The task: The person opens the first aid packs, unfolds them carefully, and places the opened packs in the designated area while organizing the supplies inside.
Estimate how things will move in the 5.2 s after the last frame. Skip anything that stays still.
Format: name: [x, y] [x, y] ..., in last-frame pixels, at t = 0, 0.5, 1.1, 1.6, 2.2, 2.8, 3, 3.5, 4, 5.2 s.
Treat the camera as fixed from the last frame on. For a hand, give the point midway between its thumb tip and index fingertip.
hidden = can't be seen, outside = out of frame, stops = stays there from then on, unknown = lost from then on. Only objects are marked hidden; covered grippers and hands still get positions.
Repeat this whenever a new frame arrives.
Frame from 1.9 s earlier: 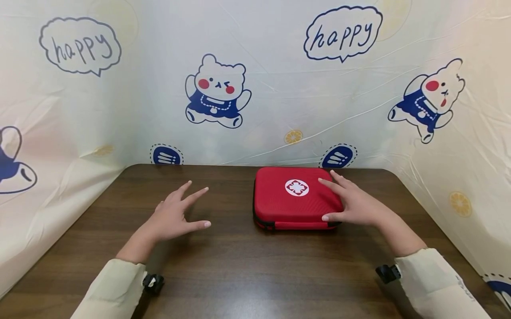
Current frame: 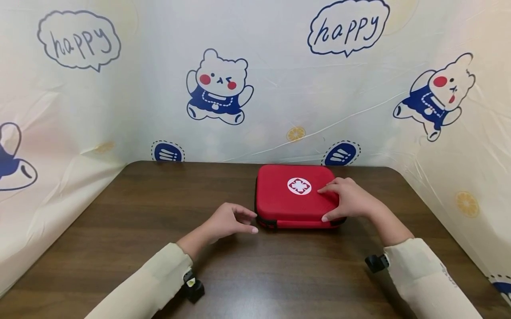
red first aid case: [299, 195] [299, 191] [299, 190] [299, 189] [298, 187] [297, 192] [297, 192] [298, 192] [297, 196] [292, 206]
left hand: [248, 224] [255, 225] [264, 226] [256, 223] [244, 208] [242, 193] [242, 192] [247, 204] [258, 221] [233, 214]
right hand: [314, 206] [313, 201] [313, 200] [314, 201] [314, 197] [313, 203] [314, 203] [324, 195] [320, 187] [312, 190]

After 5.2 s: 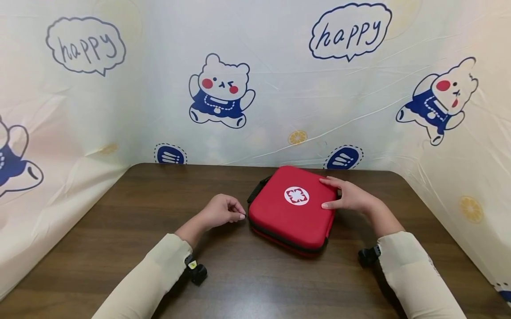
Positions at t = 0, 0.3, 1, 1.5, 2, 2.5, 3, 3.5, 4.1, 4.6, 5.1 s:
red first aid case: [295, 208] [292, 210] [287, 213] [291, 210] [290, 211] [289, 211] [287, 215] [283, 214] [282, 202] [289, 201] [292, 201]
left hand: [237, 217] [236, 211] [235, 210] [236, 221] [234, 220] [231, 201] [230, 194] [227, 193] [222, 198] [230, 207] [239, 223]
right hand: [314, 192] [312, 194] [308, 195] [308, 192] [309, 199] [309, 200] [306, 201] [310, 217] [319, 200] [327, 193] [318, 191]

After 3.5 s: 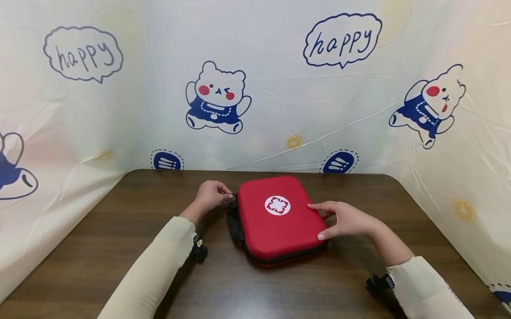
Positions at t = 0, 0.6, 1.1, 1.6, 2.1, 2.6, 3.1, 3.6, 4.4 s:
red first aid case: [280, 218] [279, 206] [286, 204] [288, 205] [289, 208] [289, 208] [287, 212] [287, 211] [292, 214]
left hand: [224, 198] [219, 203] [227, 212] [236, 227] [237, 235] [229, 219] [227, 196] [226, 200] [239, 240]
right hand: [306, 221] [315, 204] [323, 196] [314, 195] [313, 199] [313, 199] [311, 200] [313, 198] [316, 190]

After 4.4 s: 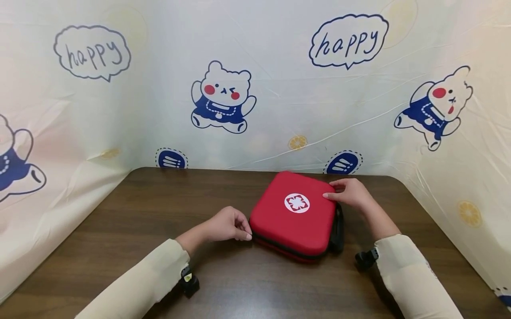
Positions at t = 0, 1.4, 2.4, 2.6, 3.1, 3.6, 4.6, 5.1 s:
red first aid case: [295, 214] [294, 216] [294, 216] [294, 216] [295, 216] [295, 215] [293, 206] [289, 204]
left hand: [243, 238] [239, 229] [254, 219] [266, 225] [288, 240] [289, 237] [278, 221] [258, 210]
right hand: [320, 190] [310, 190] [334, 204] [336, 206] [334, 208] [334, 210] [320, 218] [321, 215]

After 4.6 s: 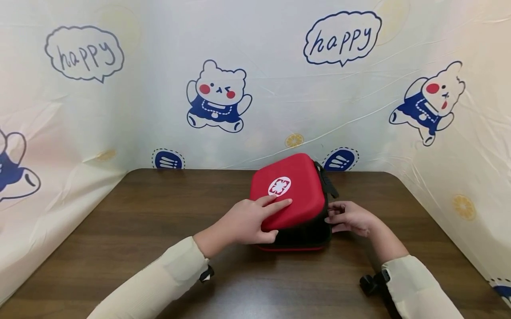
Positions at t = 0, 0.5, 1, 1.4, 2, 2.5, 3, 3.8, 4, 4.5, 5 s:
red first aid case: [290, 204] [286, 202] [278, 204] [269, 205] [262, 208] [264, 213] [268, 212] stops
left hand: [276, 219] [255, 209] [227, 200] [207, 201] [176, 198] [177, 209] [183, 217] [185, 214] [187, 213] [210, 206] [242, 202]
right hand: [318, 215] [318, 212] [318, 212] [318, 212] [319, 212] [330, 212] [335, 210] stops

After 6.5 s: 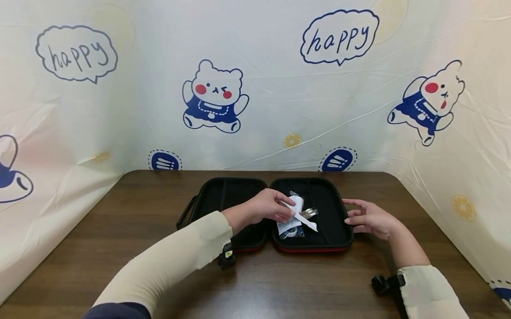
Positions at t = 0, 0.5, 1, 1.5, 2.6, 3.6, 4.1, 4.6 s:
white adhesive bandage strip: [303, 220] [307, 221] [303, 218] [287, 211] [253, 190] [221, 182] [208, 184] [210, 186]
left hand: [288, 211] [288, 212] [283, 211] [268, 204] [233, 184] [199, 178] [188, 179] [191, 182]

